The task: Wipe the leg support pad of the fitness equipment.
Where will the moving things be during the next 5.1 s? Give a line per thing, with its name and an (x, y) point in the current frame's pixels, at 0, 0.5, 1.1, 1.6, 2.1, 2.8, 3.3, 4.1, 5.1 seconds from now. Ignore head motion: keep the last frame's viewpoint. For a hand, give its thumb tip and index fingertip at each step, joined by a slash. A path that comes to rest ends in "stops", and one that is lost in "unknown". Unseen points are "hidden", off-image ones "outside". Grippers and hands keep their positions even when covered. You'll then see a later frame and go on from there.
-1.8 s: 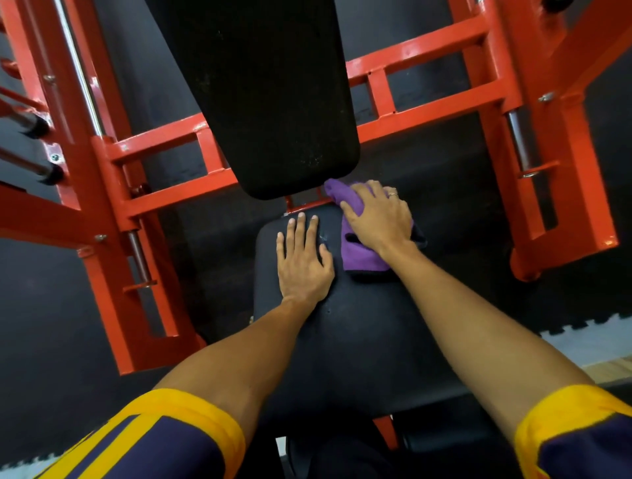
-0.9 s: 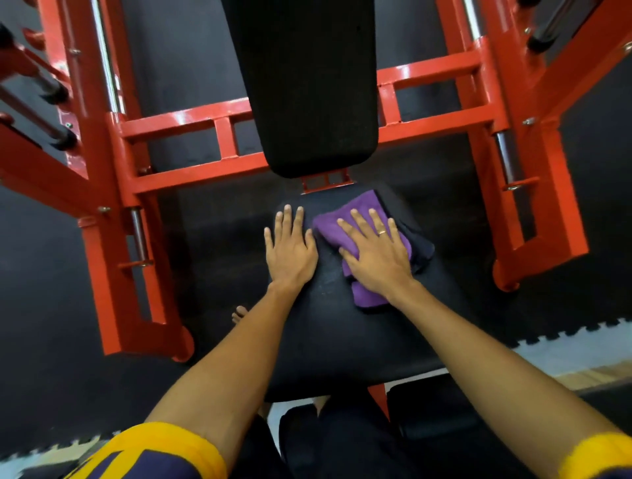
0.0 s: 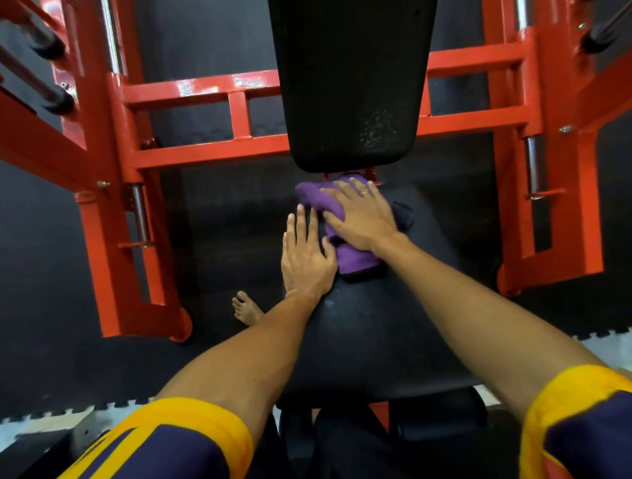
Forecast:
purple and black cleaning cloth: (351, 223) (361, 222) (377, 253) (376, 276) (341, 275) (315, 244) (316, 249) (314, 300) (303, 355)
left hand: (325, 240)/(309, 210) (323, 238)/(309, 210) (318, 269)/(297, 244) (315, 303)/(290, 279) (316, 301)/(286, 280) (317, 296)/(285, 278) (315, 293)/(285, 276) (297, 337)/(278, 326) (268, 389)/(272, 377)
right hand: (327, 211)/(328, 184) (343, 219)/(347, 189) (357, 249)/(363, 214) (355, 276)/(361, 239) (315, 280)/(309, 246) (279, 249)/(288, 234) (288, 259)/(285, 243) (297, 318)/(283, 291) (270, 375)/(276, 347)

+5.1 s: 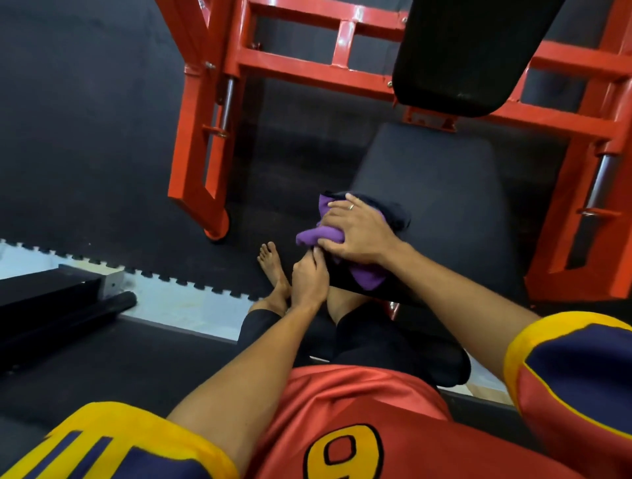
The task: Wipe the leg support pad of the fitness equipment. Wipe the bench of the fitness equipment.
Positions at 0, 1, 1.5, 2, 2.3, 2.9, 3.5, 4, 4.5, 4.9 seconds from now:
purple and black cleaning cloth: (350, 238) (325, 219) (317, 55) hidden hidden hidden outside outside outside outside
left hand: (315, 250)/(316, 249) (315, 200)/(310, 187) (289, 27)/outside unknown
right hand: (321, 239)/(326, 228) (325, 203)/(356, 162) (339, 69)/(372, 51) unknown

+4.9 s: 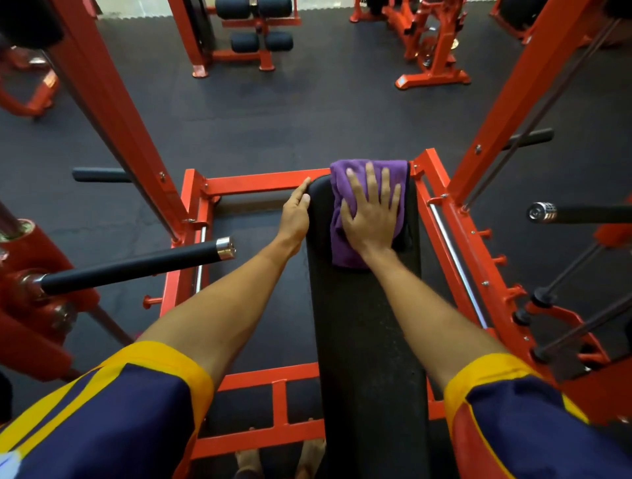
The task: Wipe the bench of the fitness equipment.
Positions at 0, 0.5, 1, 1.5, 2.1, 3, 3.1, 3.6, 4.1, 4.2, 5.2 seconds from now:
purple and black cleaning cloth: (367, 210) (361, 207) (369, 202) (381, 204) (390, 207) (387, 234) (391, 246) (392, 254) (402, 257) (403, 253) (379, 281)
left hand: (308, 200)/(309, 184) (307, 198)/(309, 181) (327, 172)/(332, 173) (333, 174)/(332, 176) (366, 170)/(359, 171) (365, 178)/(367, 167) (365, 186)/(379, 167) (374, 210)/(396, 187) (376, 201)/(401, 182) (376, 201)/(401, 182) (343, 220)/(368, 205)
right hand: (347, 198)/(356, 171) (335, 186)/(342, 163) (350, 164)/(360, 165) (367, 172)/(380, 162) (393, 184)/(413, 170) (375, 220)/(403, 205) (399, 228)/(424, 222) (395, 238)/(425, 232) (424, 240)/(431, 245) (419, 233)/(428, 239) (372, 263)/(405, 263)

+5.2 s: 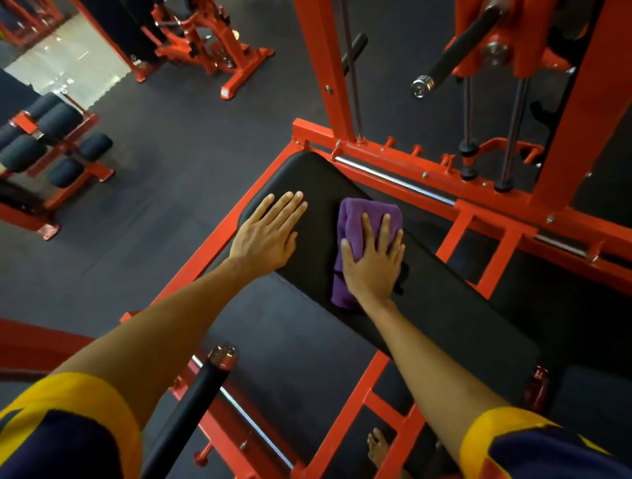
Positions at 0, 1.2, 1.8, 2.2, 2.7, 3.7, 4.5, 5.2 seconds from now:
purple and black cleaning cloth: (365, 249) (319, 282) (361, 268) (379, 284) (428, 274) (415, 280) (395, 280) (403, 324)
left hand: (293, 232)/(299, 203) (294, 230)/(302, 201) (299, 231)/(316, 200) (324, 227)/(342, 200) (364, 243)/(373, 213) (364, 244)/(373, 212) (369, 247)/(371, 213) (361, 290)/(373, 261)
right hand: (347, 242)/(369, 217) (300, 298)/(279, 284) (343, 263)/(340, 235) (351, 284)/(358, 254) (420, 247)/(429, 234) (397, 272)/(412, 247) (376, 274)/(392, 251) (381, 337)/(402, 303)

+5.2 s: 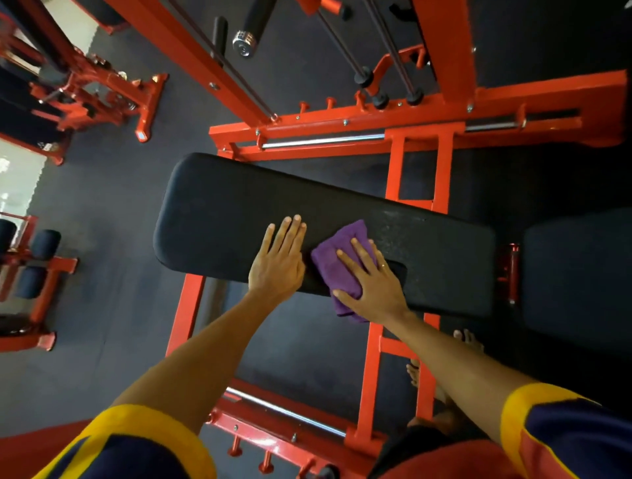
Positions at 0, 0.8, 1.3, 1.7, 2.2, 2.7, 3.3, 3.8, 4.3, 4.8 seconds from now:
purple and black cleaning cloth: (350, 267) (341, 271) (372, 252) (394, 251) (396, 239) (399, 221) (399, 222) (419, 242) (415, 266) (406, 281)
left hand: (298, 256)/(297, 225) (298, 254)/(297, 224) (311, 243)/(311, 219) (340, 223)/(342, 200) (345, 219)/(346, 190) (346, 219)/(347, 190) (345, 219)/(345, 191) (353, 233)/(348, 206) (364, 262)/(358, 229) (366, 261)/(359, 229)
right hand: (335, 288)/(342, 249) (326, 297)/(333, 258) (349, 238)/(376, 216) (384, 241)/(401, 217) (388, 228)/(404, 205) (399, 197)/(408, 202) (387, 209)/(397, 199) (402, 234)/(422, 212) (394, 257)/(412, 233) (390, 311)/(392, 271)

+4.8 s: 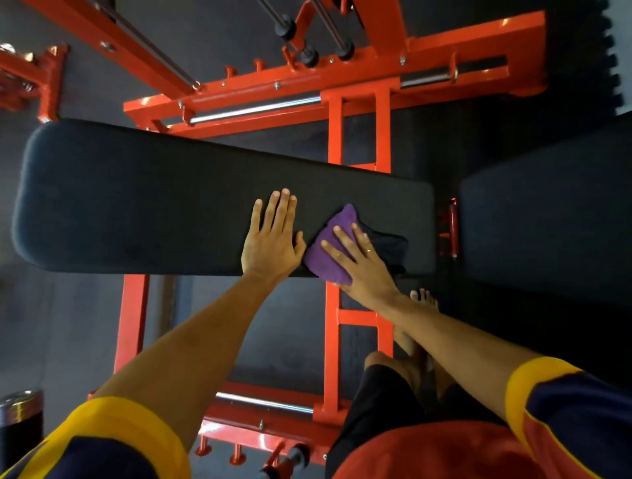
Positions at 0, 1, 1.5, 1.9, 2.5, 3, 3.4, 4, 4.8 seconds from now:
purple and black cleaning cloth: (346, 248) (377, 250) (391, 240) (392, 210) (404, 205) (401, 198) (409, 216) (417, 206) (420, 203)
left hand: (298, 231)/(287, 196) (311, 212)/(305, 177) (316, 206)/(313, 174) (350, 191)/(341, 168) (354, 191)/(344, 165) (354, 191)/(344, 165) (353, 193)/(343, 167) (379, 199)/(371, 169) (379, 201)/(372, 171)
right hand: (333, 282)/(329, 239) (353, 258)/(370, 231) (377, 222)/(393, 204) (378, 190)/(393, 172) (396, 169)/(406, 176) (395, 161)/(403, 175) (397, 203)/(413, 189) (414, 183)/(426, 178) (424, 175)/(433, 182)

